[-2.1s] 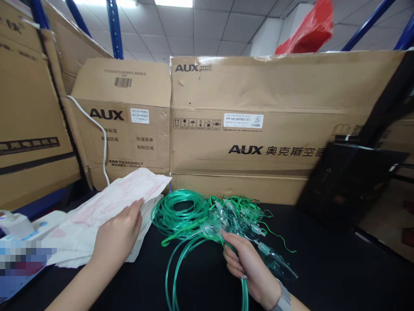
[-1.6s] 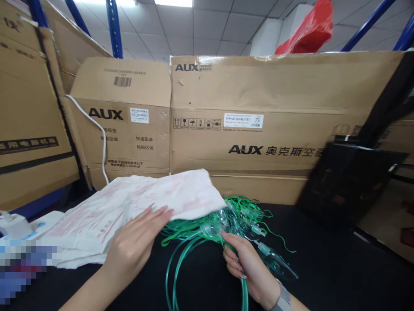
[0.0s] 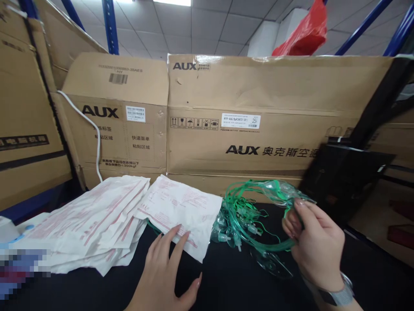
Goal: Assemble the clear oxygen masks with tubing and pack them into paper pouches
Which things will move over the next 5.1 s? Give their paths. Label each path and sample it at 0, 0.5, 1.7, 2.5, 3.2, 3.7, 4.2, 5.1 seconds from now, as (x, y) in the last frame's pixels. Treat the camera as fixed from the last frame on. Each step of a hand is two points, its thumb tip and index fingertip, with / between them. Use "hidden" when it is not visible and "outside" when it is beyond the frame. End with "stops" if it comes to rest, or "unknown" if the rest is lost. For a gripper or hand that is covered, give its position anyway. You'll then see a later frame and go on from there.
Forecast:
white paper pouch with pink print: (182, 212) (181, 212) (185, 216) (182, 215) (181, 211) (178, 215) (176, 211) (174, 204)
clear oxygen mask with green tubing: (267, 207) (277, 206) (255, 213) (253, 215) (252, 215) (253, 215) (252, 215) (217, 241)
left hand: (187, 269)/(189, 232) (175, 243)/(197, 231) (189, 258)/(191, 225) (194, 258)/(190, 223) (187, 246)/(191, 226) (187, 255)/(190, 226) (169, 255)/(192, 227) (174, 233)/(184, 223)
right hand: (292, 200)/(296, 213) (306, 202)/(312, 219) (281, 204)/(289, 222) (283, 205)/(289, 224) (283, 206)/(290, 224) (283, 205)/(289, 223) (285, 205)/(291, 223) (246, 226)/(249, 244)

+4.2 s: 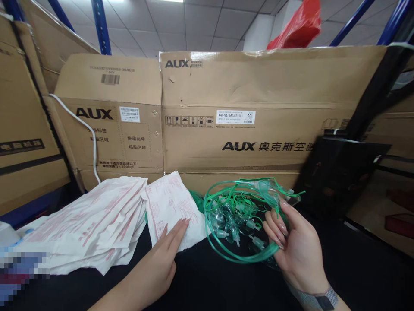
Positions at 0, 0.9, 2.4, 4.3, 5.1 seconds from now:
white paper pouch with pink print: (173, 210) (172, 203) (177, 200) (173, 206) (171, 212)
clear oxygen mask with green tubing: (248, 210) (213, 237) (195, 265) (202, 245) (202, 247)
left hand: (168, 253)/(190, 225) (172, 231)/(182, 221) (164, 226)/(172, 214) (175, 234)/(182, 224) (181, 242)/(190, 226)
right hand: (279, 199)/(285, 216) (241, 221)/(245, 238) (213, 257)/(205, 259) (223, 241)/(219, 243) (207, 235)/(214, 251)

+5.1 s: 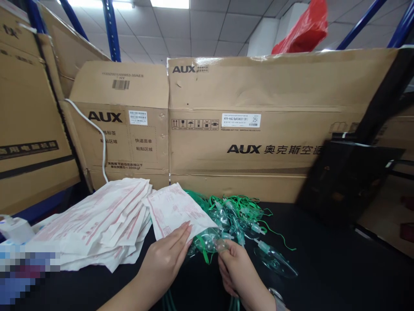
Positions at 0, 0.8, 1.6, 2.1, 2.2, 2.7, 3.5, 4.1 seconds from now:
white paper pouch with pink print: (177, 213) (174, 217) (180, 217) (176, 220) (176, 220) (184, 221) (178, 215) (175, 217)
clear oxygen mask with green tubing: (207, 249) (204, 249) (208, 251) (205, 258) (204, 258) (214, 260) (203, 254) (206, 252)
left hand: (187, 243)/(196, 228) (188, 248)/(198, 231) (191, 254)/(202, 236) (191, 256)/(204, 239) (190, 254)/(203, 238) (196, 259)/(208, 243) (190, 255)/(205, 239) (188, 251)/(201, 234)
right hand: (213, 237)/(219, 253) (214, 238)/(215, 248) (220, 232)/(223, 251) (214, 243)/(206, 244) (212, 246)/(203, 244) (220, 230)/(223, 242) (211, 247)/(206, 242) (221, 238)/(213, 223)

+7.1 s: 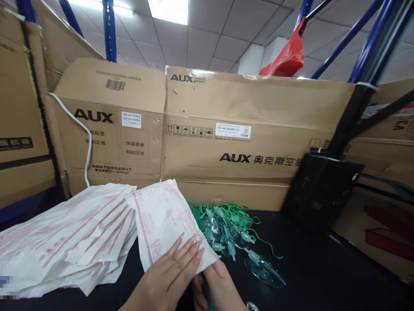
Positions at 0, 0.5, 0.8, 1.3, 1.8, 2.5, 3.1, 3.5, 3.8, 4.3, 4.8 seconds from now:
white paper pouch with pink print: (168, 226) (174, 227) (165, 223) (169, 225) (176, 226) (170, 234) (184, 232) (189, 253) (217, 206) (199, 257) (180, 266)
clear oxygen mask with green tubing: (207, 289) (216, 280) (216, 281) (217, 282) (218, 284) (207, 288) (196, 273) (181, 293) (197, 241) (211, 196) (180, 238)
left hand: (181, 276)/(202, 258) (177, 273)/(198, 253) (186, 280)/(203, 258) (186, 278)/(204, 264) (183, 276)/(205, 259) (173, 270)/(189, 247) (167, 262)/(178, 236) (142, 231)/(165, 212) (146, 213)/(156, 203) (146, 221)/(175, 213) (164, 234)/(169, 222)
right hand: (198, 252)/(193, 270) (208, 240)/(195, 249) (197, 257)/(178, 247) (194, 259)/(185, 245) (207, 234)/(197, 223) (198, 255)/(191, 259) (206, 255)/(208, 219) (208, 247)/(200, 238) (225, 217)/(222, 210) (217, 233)/(208, 224) (197, 276)/(190, 242)

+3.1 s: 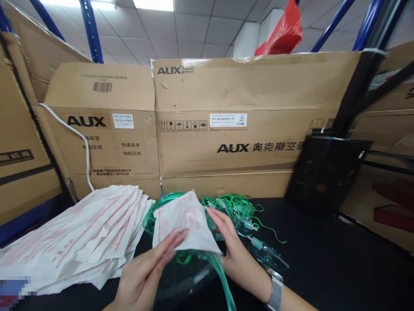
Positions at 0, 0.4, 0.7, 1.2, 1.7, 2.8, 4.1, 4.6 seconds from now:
white paper pouch with pink print: (184, 226) (189, 245) (215, 198) (199, 249) (183, 258) (186, 285) (186, 300) (179, 291)
clear oxygen mask with green tubing: (197, 263) (182, 283) (196, 233) (208, 189) (181, 232) (199, 263) (200, 281) (192, 272)
left hand: (169, 255)/(176, 230) (140, 228)/(162, 209) (145, 212)/(155, 201) (145, 219)/(174, 209) (165, 230)/(170, 218) (175, 244)/(186, 241) (177, 254)/(180, 263) (174, 244)/(179, 254)
right hand: (208, 246)/(208, 212) (209, 239)/(200, 231) (223, 209)/(220, 202) (215, 225)/(207, 216) (199, 266)/(192, 235) (225, 225)/(223, 235) (223, 253)/(228, 260) (213, 262)/(216, 261)

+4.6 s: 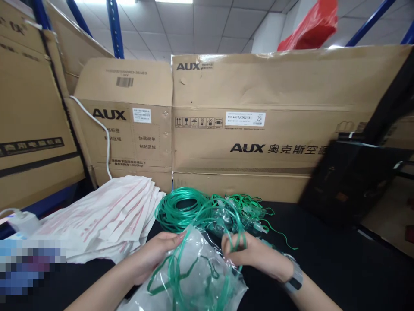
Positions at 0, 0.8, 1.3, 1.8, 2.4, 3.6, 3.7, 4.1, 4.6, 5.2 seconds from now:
white paper pouch with pink print: (189, 279) (190, 288) (189, 287) (188, 287) (190, 282) (193, 281) (193, 281) (188, 280) (183, 281) (184, 281)
clear oxygen mask with green tubing: (202, 263) (205, 282) (206, 289) (203, 284) (199, 279) (201, 277) (199, 279) (191, 278) (185, 281) (180, 281)
left hand: (185, 236)/(189, 245) (191, 248)/(190, 267) (192, 251)/(192, 267) (191, 248)/(193, 264) (188, 238)/(191, 254) (188, 238)/(195, 252) (188, 237)/(194, 252) (187, 235)/(187, 254) (188, 234)/(182, 254) (191, 234)/(185, 253)
right hand: (223, 257)/(225, 257) (219, 252)/(211, 229) (224, 257)/(215, 263) (213, 258)/(204, 248) (221, 262)/(214, 253) (220, 245)/(227, 264) (219, 255)/(229, 272) (210, 253)/(221, 272) (213, 288)/(215, 296) (215, 306)/(215, 309)

